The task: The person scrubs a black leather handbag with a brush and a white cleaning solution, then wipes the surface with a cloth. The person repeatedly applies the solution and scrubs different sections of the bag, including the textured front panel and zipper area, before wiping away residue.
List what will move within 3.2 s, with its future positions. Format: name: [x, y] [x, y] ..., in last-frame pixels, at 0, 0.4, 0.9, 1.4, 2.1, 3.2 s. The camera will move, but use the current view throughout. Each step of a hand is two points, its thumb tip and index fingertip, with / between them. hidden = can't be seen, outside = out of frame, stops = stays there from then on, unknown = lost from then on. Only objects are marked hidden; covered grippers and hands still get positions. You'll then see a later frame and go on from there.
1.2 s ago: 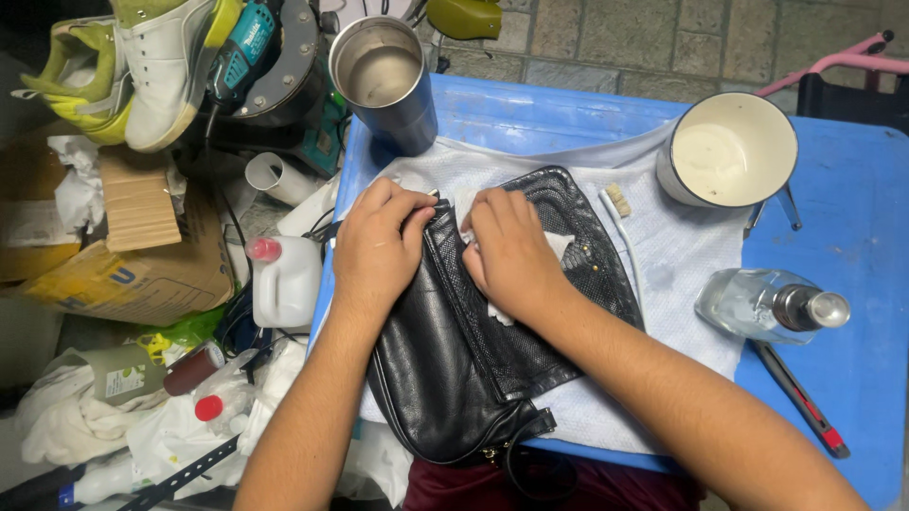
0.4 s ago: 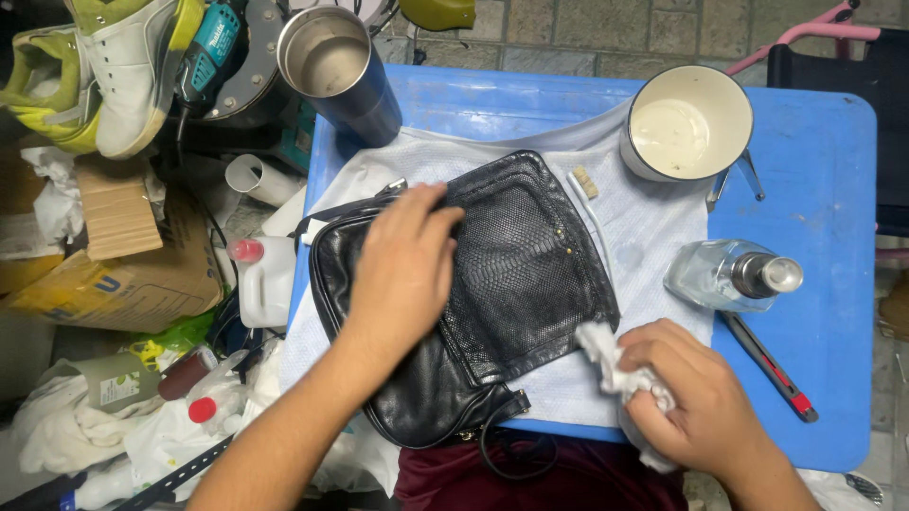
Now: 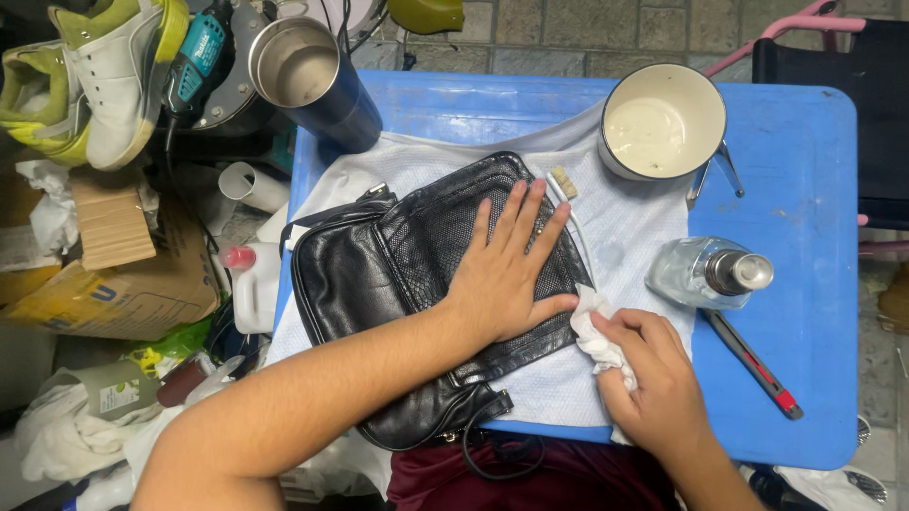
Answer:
left hand: [578, 296]/[561, 198] [588, 298]/[563, 207] [529, 291]/[527, 201] [547, 258]/[500, 163] [554, 234]/[517, 146] [564, 333]/[534, 219]
right hand: [610, 367]/[599, 318] [636, 351]/[622, 316] [594, 362]/[584, 319] [589, 386]/[575, 359] [597, 382]/[579, 354] [598, 382]/[583, 356]

